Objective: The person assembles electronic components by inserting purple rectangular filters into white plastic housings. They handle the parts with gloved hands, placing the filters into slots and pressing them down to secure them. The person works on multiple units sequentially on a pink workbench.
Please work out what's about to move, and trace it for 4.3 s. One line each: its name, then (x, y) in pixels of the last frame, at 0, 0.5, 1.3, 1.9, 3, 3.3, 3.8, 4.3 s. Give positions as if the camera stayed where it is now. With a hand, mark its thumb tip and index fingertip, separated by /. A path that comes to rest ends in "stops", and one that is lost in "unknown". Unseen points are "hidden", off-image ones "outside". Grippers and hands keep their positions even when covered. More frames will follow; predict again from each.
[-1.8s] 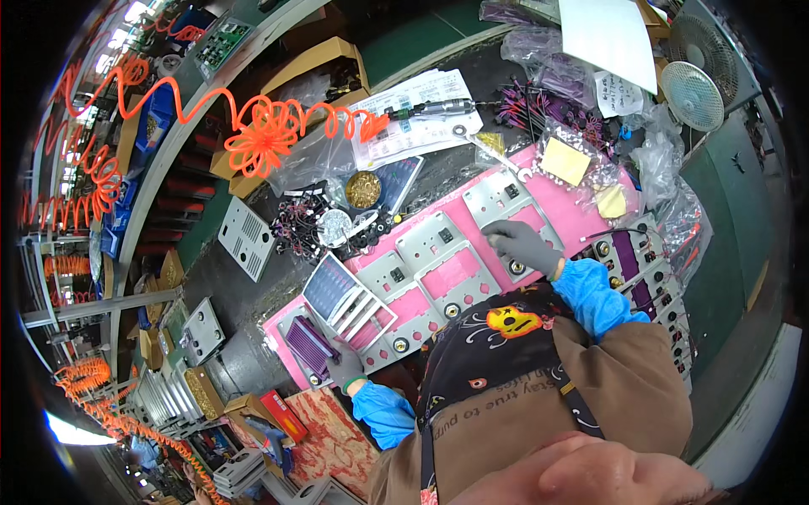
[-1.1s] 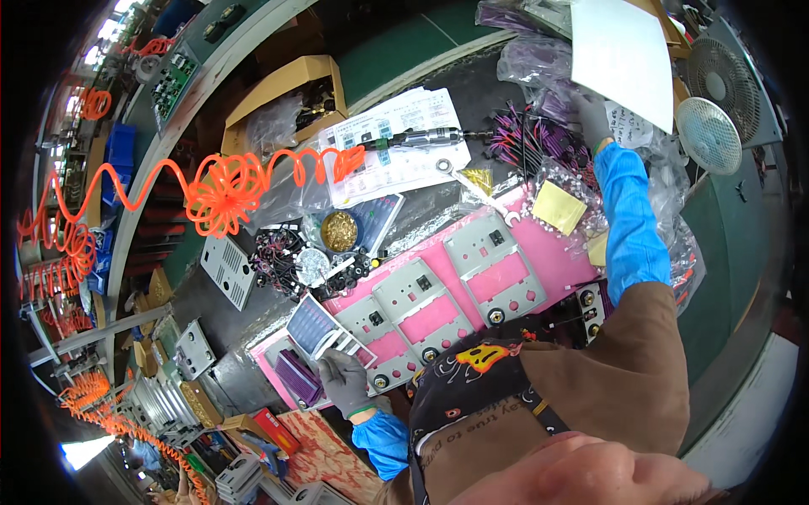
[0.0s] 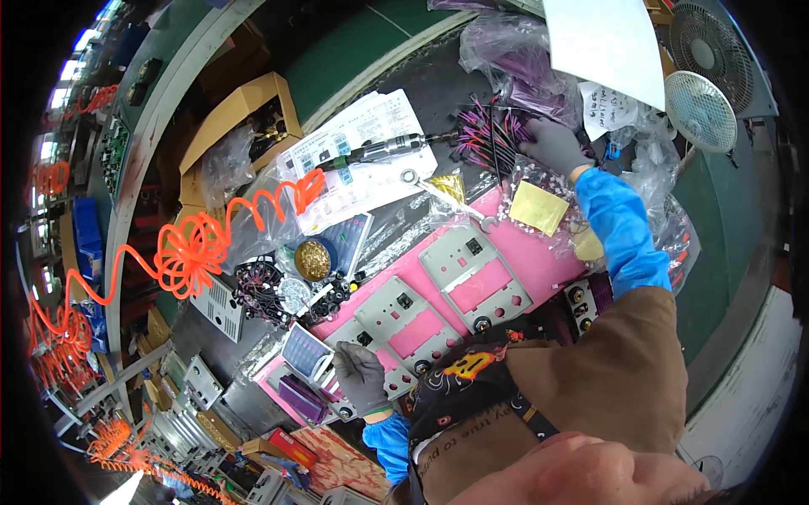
purple slotted rectangular filter: hidden hidden (558, 209) (372, 460) (340, 459) stops
sheet of dark blue label strips: (316, 361) (320, 365) (321, 359) (321, 359) (326, 347) (331, 332) (316, 372) (334, 368)
left hand: (333, 358)/(337, 347) (336, 364)/(339, 352) (362, 363)/(364, 339) (400, 349)/(396, 331) (320, 366)/(305, 366) (327, 357)/(317, 355) (310, 382)/(310, 370) (325, 380)/(326, 370)
right hand: (527, 144)/(533, 135) (531, 135)/(533, 105) (588, 149)/(581, 130) (459, 317)/(454, 313) (465, 305)/(463, 293) (425, 330)/(422, 319) (319, 379)/(306, 377) (326, 374)/(321, 370)

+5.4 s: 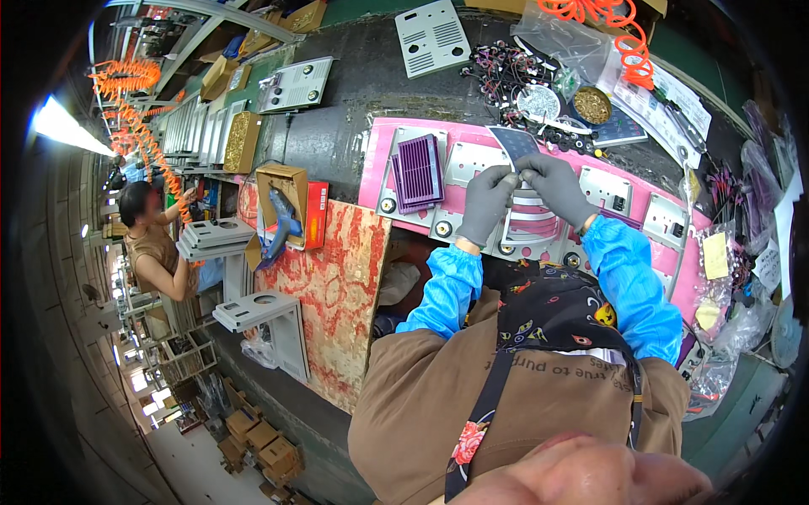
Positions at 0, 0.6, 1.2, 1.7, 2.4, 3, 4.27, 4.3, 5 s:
left hand: (513, 176)/(516, 176) (517, 177)/(517, 174) (523, 180)/(521, 175) (526, 182)/(520, 179) (527, 183)/(518, 179) (525, 180)/(519, 176) (508, 183)/(503, 178) (506, 183)/(501, 178) (482, 178)/(479, 182)
right hand: (526, 174)/(518, 169) (530, 175)/(522, 169) (536, 174)/(527, 170) (535, 176)/(527, 171) (535, 177)/(527, 172) (535, 176)/(529, 171) (523, 174)/(520, 174) (521, 174)/(518, 175) (554, 167)/(556, 170)

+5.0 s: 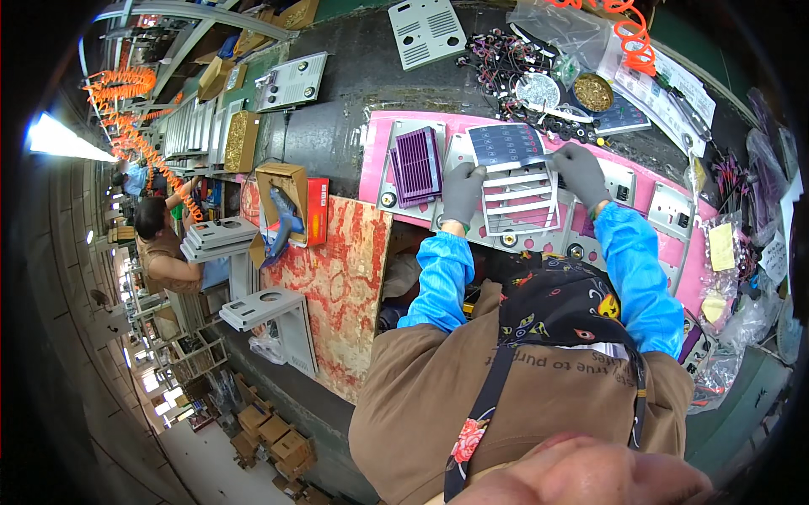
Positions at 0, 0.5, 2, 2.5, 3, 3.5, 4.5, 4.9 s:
sheet of dark blue label strips: (514, 177) (490, 167) (489, 160) stops
dark blue label strip: (518, 164) (637, 160) (611, 229) (603, 238) stops
left hand: (482, 169)/(480, 173) (454, 154)/(447, 152) (609, 232)/(608, 214) (577, 244)/(586, 218) (578, 239)/(582, 223) (579, 239)/(583, 222) (580, 228)/(584, 220) (583, 231)/(583, 223)
right hand: (556, 157)/(559, 160) (671, 177)/(665, 177) (617, 246)/(624, 232) (612, 248)/(615, 239) stops

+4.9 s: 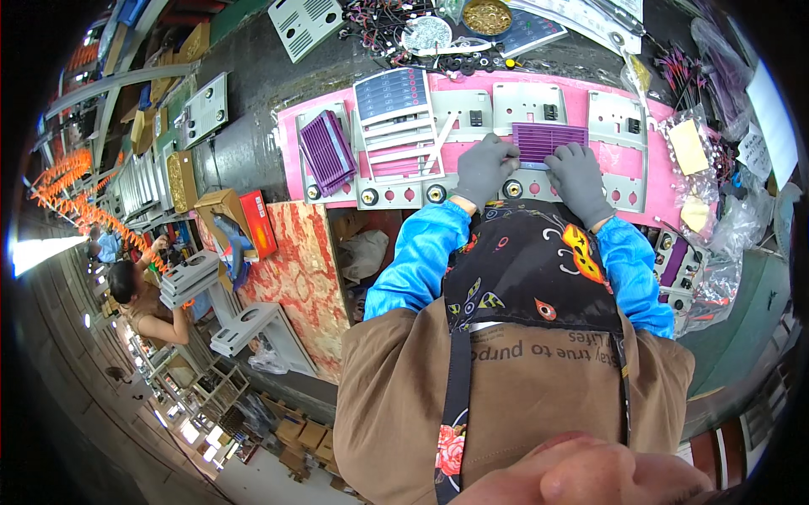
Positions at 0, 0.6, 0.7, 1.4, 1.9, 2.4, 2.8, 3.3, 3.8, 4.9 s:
right hand: (551, 172)/(552, 165) (577, 177)/(582, 171) (580, 178)/(584, 174) (580, 173)/(586, 181) (582, 175)/(589, 181) (583, 174)/(594, 178) (583, 172)/(593, 177) (596, 169)/(598, 170) (547, 164)/(554, 122) (589, 157)/(596, 133)

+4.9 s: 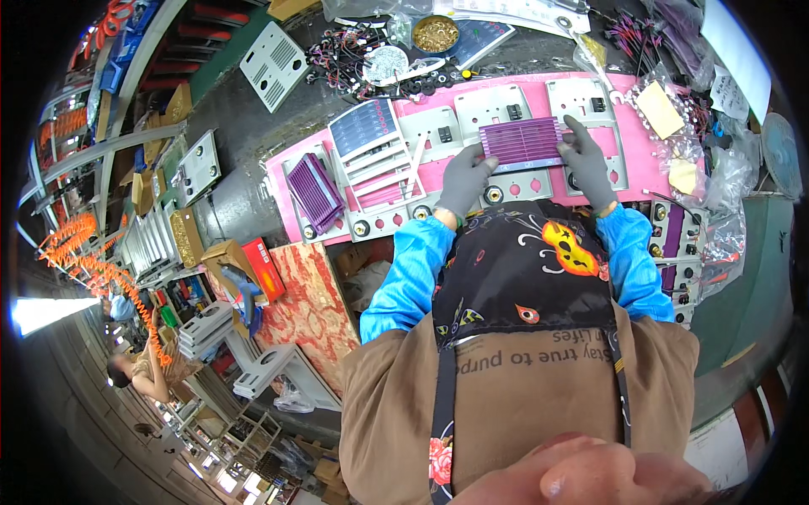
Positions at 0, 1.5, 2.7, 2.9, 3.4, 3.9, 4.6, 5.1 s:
purple slotted rectangular filter: (522, 145) (546, 163) (656, 195) (664, 187) (605, 169) (606, 174) (602, 160) (590, 151)
dark blue label strip: (526, 165) (524, 149) hidden hidden hidden hidden hidden hidden
light grey housing panel: (585, 134) (585, 134) (586, 134) (580, 132) (605, 159) (608, 164) (603, 153) (590, 144)
left hand: (494, 160)/(489, 153) (506, 161)/(503, 134) (565, 155)/(542, 140) (548, 140)/(537, 134) (559, 166)/(550, 142) (556, 177)/(540, 154) (560, 162)/(548, 135) (558, 161)/(541, 136)
right hand: (562, 147)/(564, 121) (550, 189)/(537, 169) (669, 215)/(667, 197) (683, 199)/(686, 185) (644, 161)/(622, 145) (650, 176)/(622, 148) (633, 173)/(617, 148) (613, 159)/(618, 139)

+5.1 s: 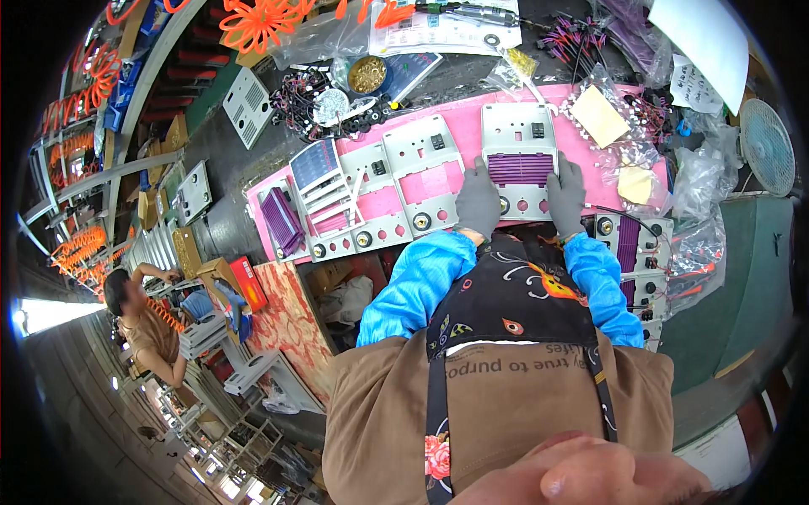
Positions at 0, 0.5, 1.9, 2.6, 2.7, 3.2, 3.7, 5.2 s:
left hand: (492, 181)/(475, 158) (497, 192)/(477, 171) (522, 197)/(527, 138) (498, 190)/(512, 139) (497, 192)/(512, 140) (499, 186)/(514, 131) (506, 196)/(514, 145) (290, 223)/(272, 228)
right hand: (554, 174)/(561, 152) (557, 176)/(562, 157) (543, 201)/(560, 182) (517, 201)/(530, 189) (519, 204)/(528, 194) (522, 191)/(528, 187) (520, 201)/(521, 197) (473, 196)/(470, 182)

